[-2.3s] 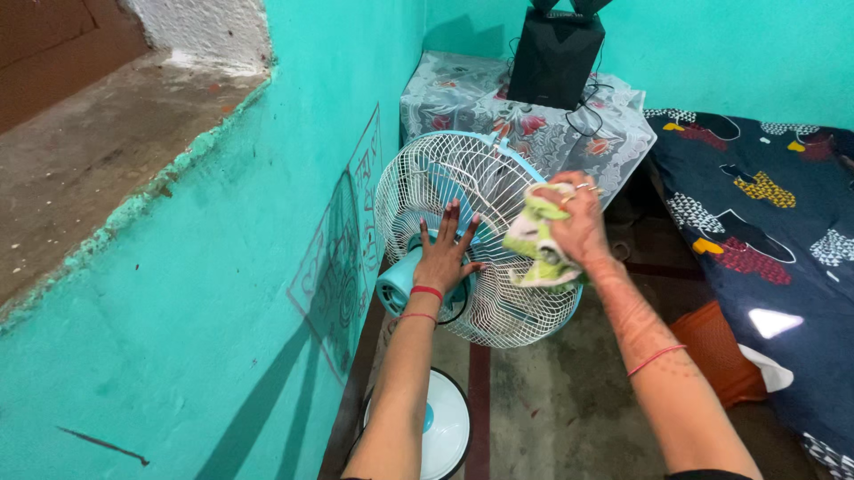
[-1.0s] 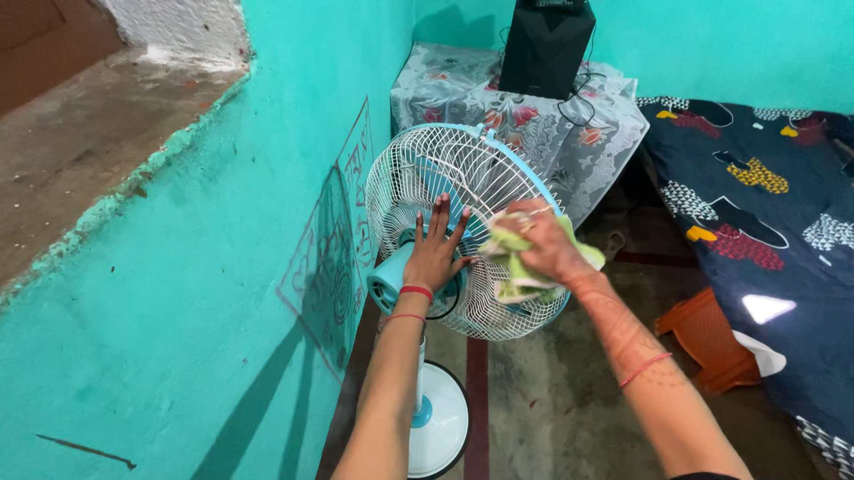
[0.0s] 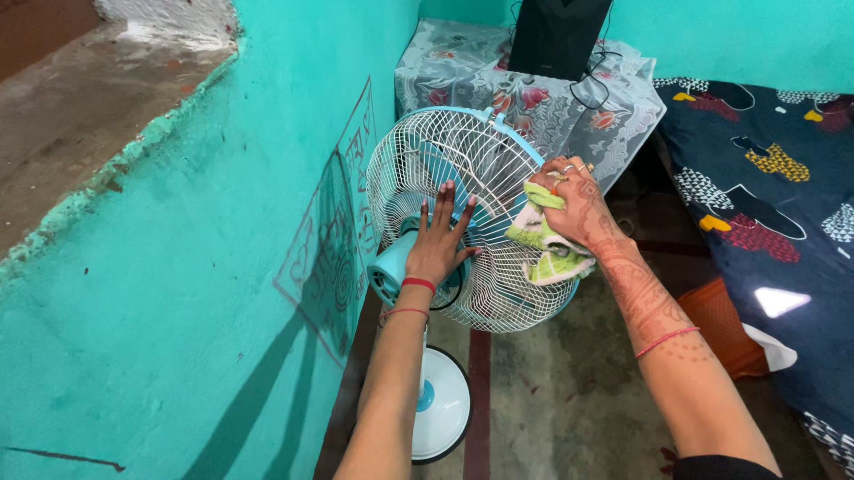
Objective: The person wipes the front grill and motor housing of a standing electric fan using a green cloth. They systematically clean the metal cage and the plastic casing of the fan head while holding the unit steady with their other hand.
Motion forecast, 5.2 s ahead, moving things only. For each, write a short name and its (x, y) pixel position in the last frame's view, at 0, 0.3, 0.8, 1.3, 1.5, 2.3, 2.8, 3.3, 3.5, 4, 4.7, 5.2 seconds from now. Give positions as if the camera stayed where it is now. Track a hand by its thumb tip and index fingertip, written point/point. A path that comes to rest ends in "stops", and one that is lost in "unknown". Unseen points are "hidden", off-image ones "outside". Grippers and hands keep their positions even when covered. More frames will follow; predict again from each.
green and white cloth: (547, 237) (545, 236) (548, 263) (567, 233) (566, 235) (561, 252) (568, 242) (570, 250) (569, 245) (553, 258) (561, 254) (564, 264)
left hand: (480, 253)/(473, 196) (480, 251)/(474, 195) (467, 251)/(442, 180) (483, 255)/(437, 178) (481, 256)/(439, 180) stops
right hand: (542, 197)/(529, 183) (536, 203)/(523, 183) (476, 265)/(461, 244) (560, 191)/(548, 177) (554, 191)/(545, 182) (504, 247)/(499, 222) (567, 207)/(558, 189) (525, 239)/(513, 218) (510, 247)/(510, 214) (552, 241)/(541, 219) (556, 230)/(548, 205) (529, 250)/(522, 223)

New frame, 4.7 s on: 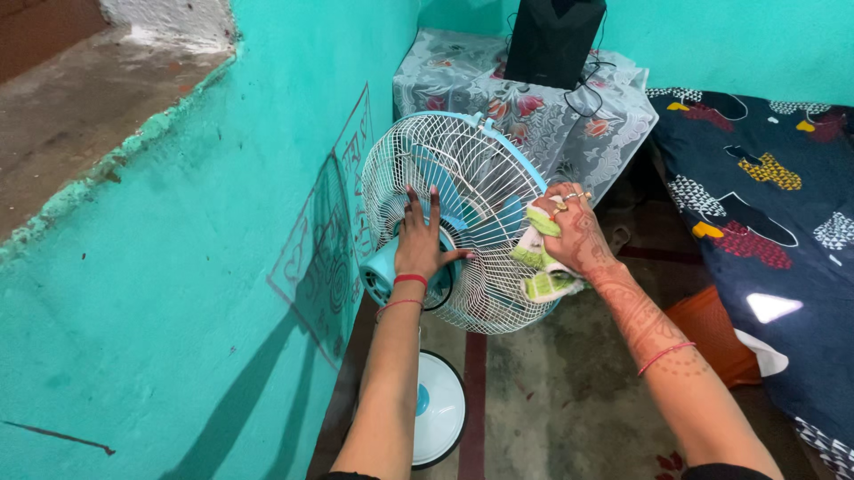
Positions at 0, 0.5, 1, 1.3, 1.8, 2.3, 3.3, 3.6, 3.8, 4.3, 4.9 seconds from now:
green and white cloth: (547, 253) (549, 263) (547, 284) (499, 272) (503, 272) (507, 276) (513, 262) (522, 267) (520, 266) (522, 269) (515, 280)
left hand: (471, 258)/(428, 186) (472, 259)/(432, 188) (469, 251)/(433, 183) (477, 238)/(472, 221) (486, 245)/(461, 234) (492, 241)/(472, 228) (544, 217)/(543, 204) (543, 219)/(544, 202) (543, 218)/(547, 201) (533, 214)/(536, 195) (510, 233)/(511, 218)
right hand: (542, 230)/(534, 206) (517, 249)/(509, 223) (505, 289)/(483, 259) (506, 253)/(518, 237) (513, 287)/(511, 241) (559, 195)/(554, 173) (506, 164)/(500, 133) (510, 154)/(491, 136) (514, 156)/(494, 138) (526, 155)/(503, 137) (531, 164)/(513, 142)

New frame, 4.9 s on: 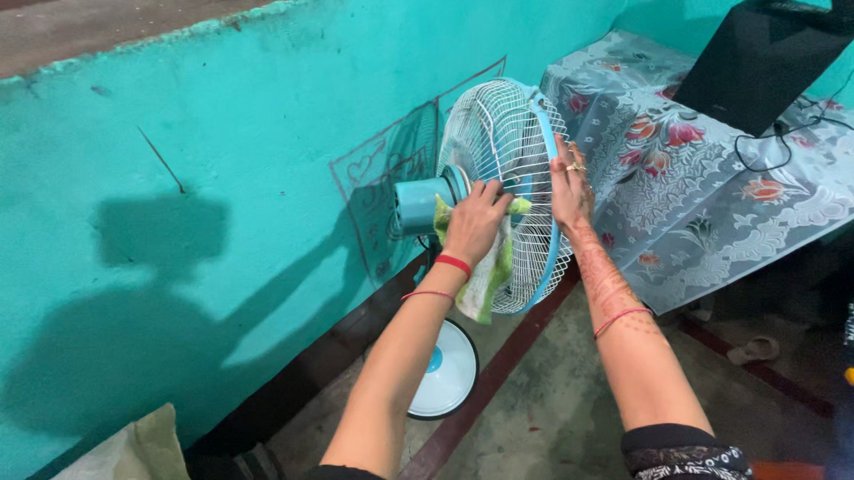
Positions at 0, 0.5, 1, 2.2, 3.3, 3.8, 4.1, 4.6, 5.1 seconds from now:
green and white cloth: (484, 253) (503, 257) (506, 259) (501, 260) (503, 264) (507, 266) (499, 266) (496, 267) (506, 266)
left hand: (499, 210)/(508, 198) (511, 219)/(512, 202) (530, 212)/(534, 205) (495, 214)/(501, 200) (510, 219)/(515, 207) (499, 227)/(497, 208) (512, 238)/(515, 218) (517, 228)/(516, 214) (511, 229)/(512, 213)
right hand: (557, 159)/(559, 137) (581, 158)/(562, 142) (566, 165)/(561, 144) (559, 174)/(560, 150) (548, 183)/(556, 157) (534, 206)/(559, 166) (534, 229)/(557, 178) (530, 227)/(561, 184) (529, 227)/(561, 184)

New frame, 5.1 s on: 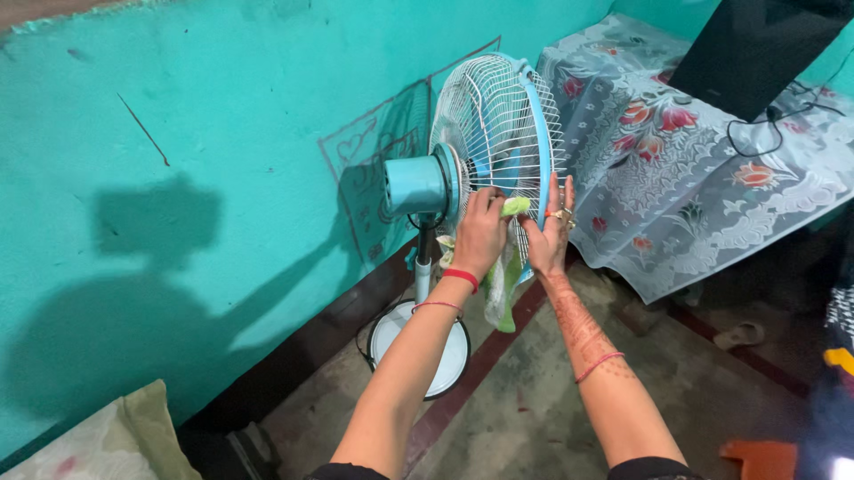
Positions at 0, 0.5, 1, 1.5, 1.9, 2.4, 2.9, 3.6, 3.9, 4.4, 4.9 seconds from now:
green and white cloth: (498, 256) (503, 263) (485, 257) (485, 281) (470, 254) (527, 262) (536, 267) (543, 266) (539, 277) (553, 282) (520, 276)
left hand: (504, 218)/(505, 203) (497, 224)/(499, 205) (510, 234)/(520, 218) (454, 238)/(447, 225) (465, 219)/(449, 212) (443, 209)/(435, 154) (458, 220)/(433, 175) (504, 210)/(476, 198) (506, 217)/(481, 212) (491, 231)/(468, 227) (448, 218)/(459, 209)
right hand: (522, 217)/(555, 174) (527, 223)/(555, 179) (549, 227)/(551, 181) (540, 229)/(557, 182) (470, 264)/(473, 216) (533, 260)/(522, 236) (528, 257)/(517, 238) (516, 251)/(508, 233) (502, 255)/(488, 233) (543, 292)/(535, 258) (528, 249)/(528, 220)

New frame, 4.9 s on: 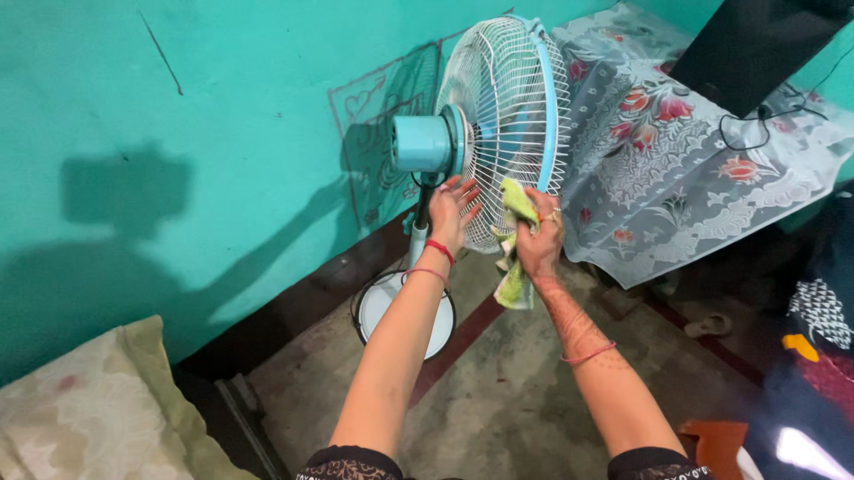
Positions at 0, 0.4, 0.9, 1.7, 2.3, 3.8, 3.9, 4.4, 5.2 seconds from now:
green and white cloth: (515, 243) (473, 249) (488, 227) (446, 217) (445, 252) (488, 246) (510, 236) (528, 212) (515, 218)
left hand: (447, 189)/(459, 182) (457, 153)/(466, 161) (432, 162)/(430, 167) (437, 173)/(448, 160) (437, 206)/(446, 176) (476, 224)/(477, 201) (473, 210)/(463, 186) (485, 201)/(464, 119) (473, 213)/(443, 140)
right hand: (525, 219)/(528, 190) (478, 219)/(480, 187) (513, 190)/(521, 173) (466, 211)/(485, 182) (459, 225)/(466, 212) (503, 247)/(503, 213) (523, 238)/(525, 213) (515, 228)/(520, 206) (497, 219)/(491, 196)

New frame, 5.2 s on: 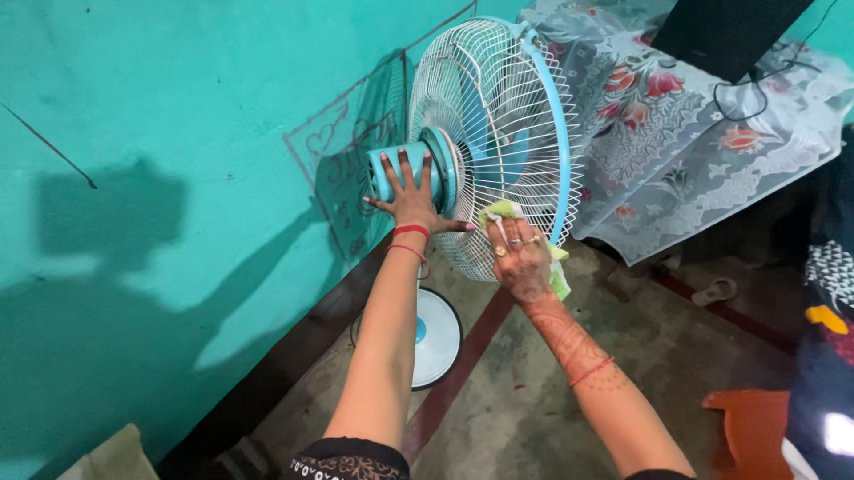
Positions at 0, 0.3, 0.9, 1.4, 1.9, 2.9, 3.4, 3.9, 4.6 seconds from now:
green and white cloth: (522, 243) (519, 242) (537, 272) (522, 267) (523, 285) (543, 243) (542, 204) (538, 200) (533, 188)
blue and white pedestal fan: (487, 152) (489, 151) (491, 157) (485, 150) (493, 153) (487, 163) (486, 180) (487, 168) (479, 175)
left hand: (471, 233)/(425, 154) (467, 232)/(426, 153) (469, 238)/(426, 157) (461, 236)/(425, 155) (463, 238)/(439, 179) (487, 204)/(460, 153) (462, 187)/(442, 130) (459, 172)/(435, 118) (458, 165)/(437, 86)
right hand: (501, 245)/(491, 221) (490, 242)/(481, 221) (520, 285)/(508, 264) (477, 263)/(468, 245) (514, 299)/(500, 282) (543, 217)/(533, 187) (541, 165)/(539, 136) (540, 160)/(534, 131) (523, 137)/(523, 111)

